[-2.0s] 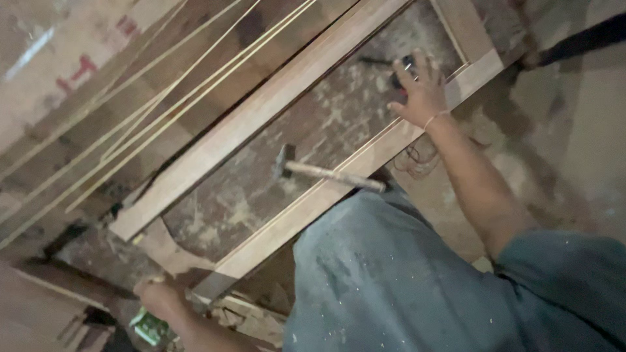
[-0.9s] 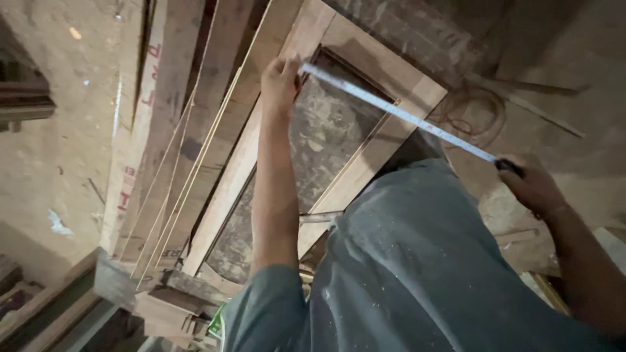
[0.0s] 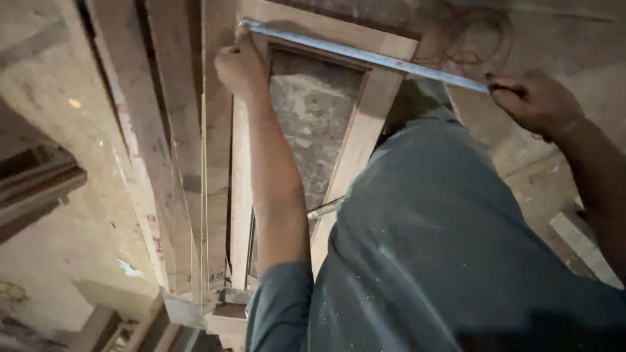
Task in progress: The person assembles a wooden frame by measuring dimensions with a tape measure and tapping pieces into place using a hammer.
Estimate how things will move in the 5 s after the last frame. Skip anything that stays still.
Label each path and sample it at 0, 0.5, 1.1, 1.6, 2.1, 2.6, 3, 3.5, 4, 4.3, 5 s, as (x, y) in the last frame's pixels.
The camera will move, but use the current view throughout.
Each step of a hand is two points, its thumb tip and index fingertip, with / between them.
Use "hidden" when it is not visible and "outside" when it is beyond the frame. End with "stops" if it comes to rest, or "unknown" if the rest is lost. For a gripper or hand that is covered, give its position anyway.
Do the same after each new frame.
black and red tape measure: (505, 90) (516, 86) (509, 88) (467, 75) (392, 64) (234, 62) (193, 99) stops
wooden-handled hammer: (324, 209) (324, 209) (324, 209) (324, 209) (324, 209) (324, 209) (324, 209) (284, 170) (290, 58) (230, 62) (218, 44)
left hand: (243, 29)/(248, 55) (246, 33)/(244, 61) (252, 13)/(247, 43) (246, 3)/(246, 28) (228, 10)/(232, 16) (232, 23)/(223, 15) (236, 3)/outside (234, 19)/(228, 11) (234, 12)/(228, 2) (240, 8)/(234, 3) (242, 10)/(231, 1)
right hand: (499, 92)/(490, 91) (500, 94)/(492, 85) (500, 91)/(500, 86) (474, 81)/(473, 56) (430, 47)/(437, 11) (318, 21)/outside (298, 178)/(298, 171) (321, 156)/(314, 150) (348, 80)/(342, 65) (317, 66)/(282, 40) (311, 53)/(282, 21)

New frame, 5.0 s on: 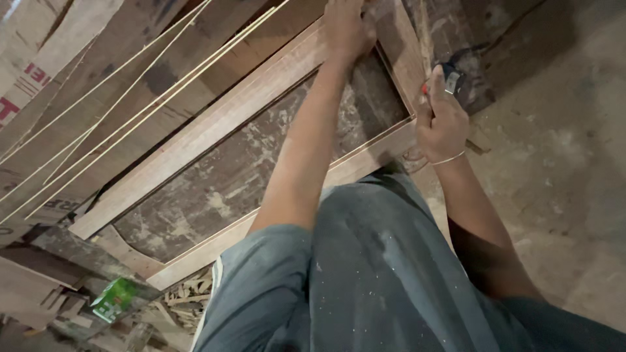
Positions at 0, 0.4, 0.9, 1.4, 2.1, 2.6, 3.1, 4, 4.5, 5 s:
wooden-handled hammer: (425, 44) (428, 48) (424, 32) (412, 41) (408, 38) (427, 40) (407, 25) (411, 25) (430, 12) (384, 58)
left hand: (370, 13)/outside (359, 33)/(354, 26) stops
right hand: (425, 101)/(441, 66) (428, 103)/(441, 71) (424, 89)/(436, 58) (417, 94)/(423, 57) (416, 95)/(421, 58) (416, 88)/(431, 65) (417, 91)/(421, 54) (433, 87)/(428, 49) (446, 73)/(445, 34) (407, 122)/(415, 80)

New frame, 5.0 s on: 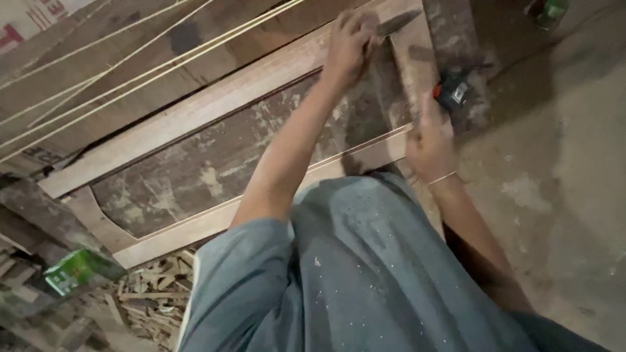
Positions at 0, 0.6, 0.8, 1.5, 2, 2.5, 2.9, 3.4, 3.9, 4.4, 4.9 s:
black and red tape measure: (452, 91) (459, 100) (470, 129) (477, 243) (462, 247) (452, 243) (452, 242) (450, 242) (453, 246) (471, 249) (461, 244)
wooden-handled hammer: (400, 68) (262, 154) (281, 159) (343, 203) stops
left hand: (375, 42)/(372, 37) (269, 160)/(252, 157) (294, 164)/(278, 156) (387, 132)/(382, 126) (396, 105)/(396, 99) (385, 102)/(378, 95) (382, 102)/(376, 97) (382, 106)/(376, 101) (381, 107)/(374, 102) (379, 104)/(373, 101) (377, 103)/(370, 98)
right hand: (414, 132)/(426, 92) (441, 107)/(469, 77) (447, 131)/(468, 102) (457, 240)/(462, 220) (445, 238)/(440, 226) (435, 236)/(429, 225) (433, 233)/(428, 223) (433, 235)/(426, 227) (433, 237)/(432, 228) (444, 243)/(450, 228) (434, 239)/(439, 236)

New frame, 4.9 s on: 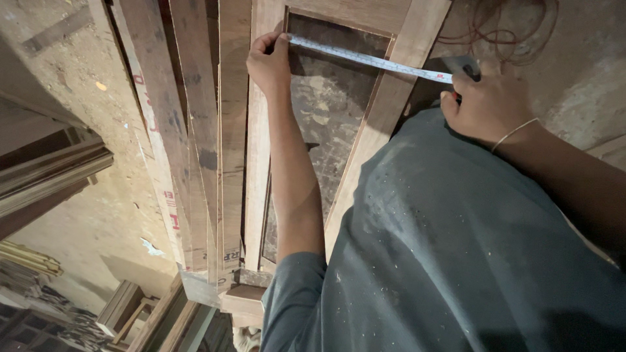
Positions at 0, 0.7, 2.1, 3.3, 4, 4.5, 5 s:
black and red tape measure: (464, 86) (462, 89) (480, 77) (481, 72) (490, 61) (500, 49) (516, 25)
left hand: (282, 35)/(277, 36) (282, 39)/(279, 39) (288, 75)/(280, 70) (286, 72)/(281, 68) (291, 70)/(285, 64) (294, 81)/(269, 68) (288, 121)/(265, 116)
right hand: (449, 98)/(463, 86) (448, 99)/(461, 90) (461, 86)/(474, 82) (464, 82)/(479, 78) (474, 69)/(489, 64) (480, 52)/(492, 48) (495, 31)/(505, 24)

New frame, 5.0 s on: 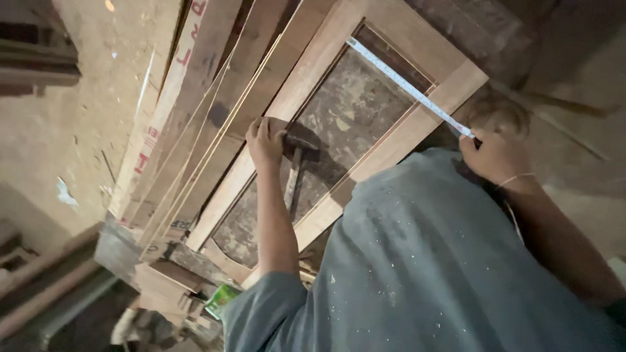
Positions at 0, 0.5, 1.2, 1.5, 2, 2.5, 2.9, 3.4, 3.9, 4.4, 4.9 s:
black and red tape measure: (477, 142) (479, 143) (482, 138) (496, 137) (502, 131) (397, 96) outside (328, 125) (262, 172) (229, 134) (211, 135)
wooden-handled hammer: (293, 176) (293, 176) (293, 176) (293, 176) (293, 176) (286, 151) (286, 143) (276, 165) (285, 156) stops
left hand: (284, 133)/(267, 119) (285, 135)/(272, 119) (285, 133)/(267, 119) (272, 147)/(253, 136) (264, 144)/(251, 131) (288, 161)/(266, 155) (284, 163)/(279, 161) (273, 179)/(270, 173) (227, 205)/(214, 207) (215, 201)/(202, 211) (192, 195)/(189, 199)
right hand: (465, 139)/(470, 139) (466, 139)/(473, 133) (467, 135)/(470, 129) (483, 134)/(486, 125) (489, 129)/(489, 118) (387, 106)/(390, 73) outside (324, 134)/(314, 114) (261, 176)/(247, 164) (235, 142)/(220, 129) (219, 143)/(209, 131)

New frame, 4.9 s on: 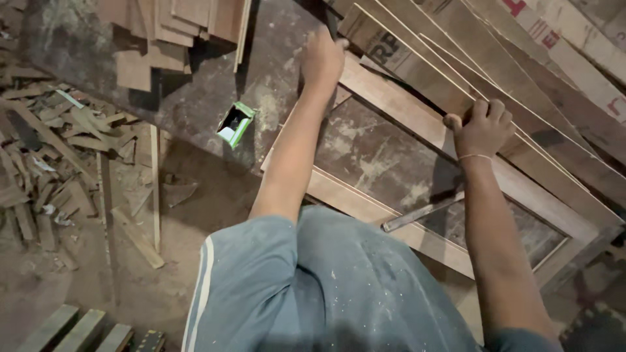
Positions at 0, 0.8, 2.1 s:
black and red tape measure: (466, 117) (472, 108) (448, 168)
left hand: (343, 45)/(329, 32) (349, 12)/(337, 6) (277, 210)/(274, 208)
right hand: (447, 122)/(474, 117) (455, 112)/(480, 105) (439, 182)/(441, 162)

